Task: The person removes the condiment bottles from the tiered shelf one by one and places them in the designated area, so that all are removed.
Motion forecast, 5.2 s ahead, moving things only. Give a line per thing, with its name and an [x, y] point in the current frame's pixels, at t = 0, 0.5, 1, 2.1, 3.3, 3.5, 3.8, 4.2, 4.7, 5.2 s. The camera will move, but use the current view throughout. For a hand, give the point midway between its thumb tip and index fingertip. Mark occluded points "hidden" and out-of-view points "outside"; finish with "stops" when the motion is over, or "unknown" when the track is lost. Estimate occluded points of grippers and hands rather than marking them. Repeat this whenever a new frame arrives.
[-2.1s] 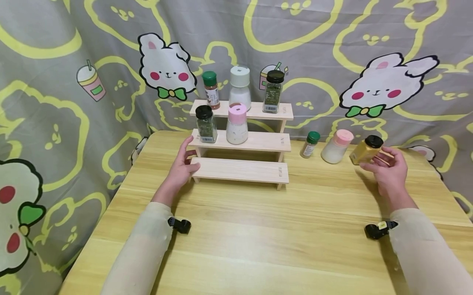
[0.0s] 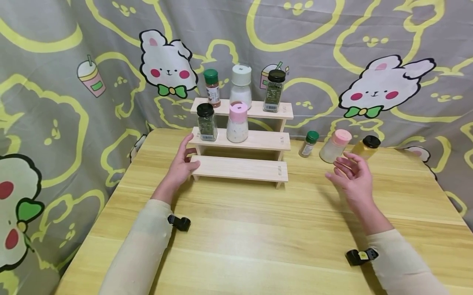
white shaker with lilac-pink lid: [238, 124] [238, 124] [238, 124] [238, 124] [237, 123] [237, 123] [236, 124] [237, 126] [245, 126] [261, 128]
right hand: [338, 164] [325, 158] [305, 147] [254, 126] [237, 121] [237, 121] [236, 122] [237, 123] [246, 124] [261, 127]

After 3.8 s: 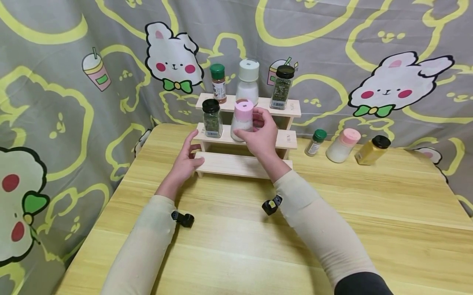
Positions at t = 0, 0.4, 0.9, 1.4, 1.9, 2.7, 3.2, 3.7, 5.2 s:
white shaker with lilac-pink lid: [242, 121] [243, 123] [252, 123] [268, 126] [289, 130] [319, 142] [324, 150] [322, 155] [320, 161]
right hand: [243, 119] [244, 121] [253, 122] [268, 125] [291, 129] [322, 141] [326, 147] [325, 154] [323, 161]

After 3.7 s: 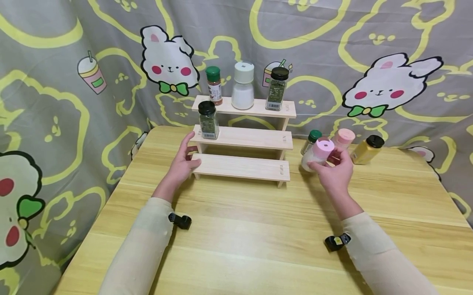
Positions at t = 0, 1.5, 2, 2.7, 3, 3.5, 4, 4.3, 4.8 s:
right hand: [320, 154] [319, 161] [319, 164] [318, 173] [314, 176] [303, 177] [288, 173] [283, 169] [271, 156]

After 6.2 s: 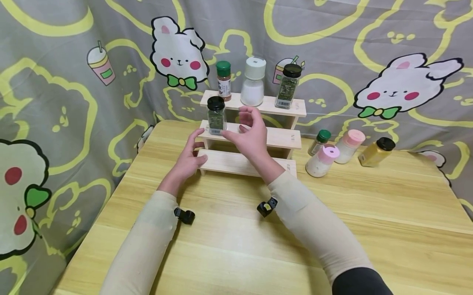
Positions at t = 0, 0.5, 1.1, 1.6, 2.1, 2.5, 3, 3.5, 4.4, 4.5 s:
green herb jar with black lid: [217, 116] [217, 116] [217, 115] [217, 115] [217, 116] [217, 119] [221, 124] [229, 127] [251, 137] [254, 139]
right hand: [230, 120] [220, 115] [215, 113] [215, 112] [216, 113] [215, 116] [220, 122] [228, 126] [251, 136] [254, 137]

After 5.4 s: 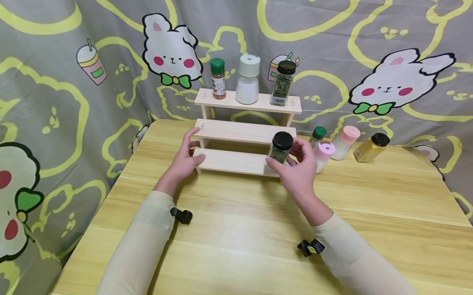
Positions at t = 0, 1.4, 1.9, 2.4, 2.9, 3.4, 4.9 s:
green herb jar with black lid: [279, 151] [325, 171] [344, 170] [356, 166] [355, 162] [351, 162] [350, 161]
right hand: [279, 150] [326, 169] [346, 169] [357, 164] [356, 161] [353, 162] [356, 169]

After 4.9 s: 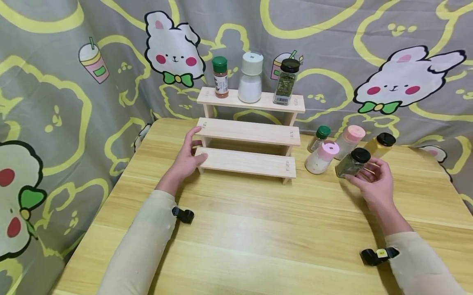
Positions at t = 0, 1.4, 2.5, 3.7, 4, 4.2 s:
right hand: [360, 169] [342, 190] [318, 174] [306, 122] [304, 109] [302, 102]

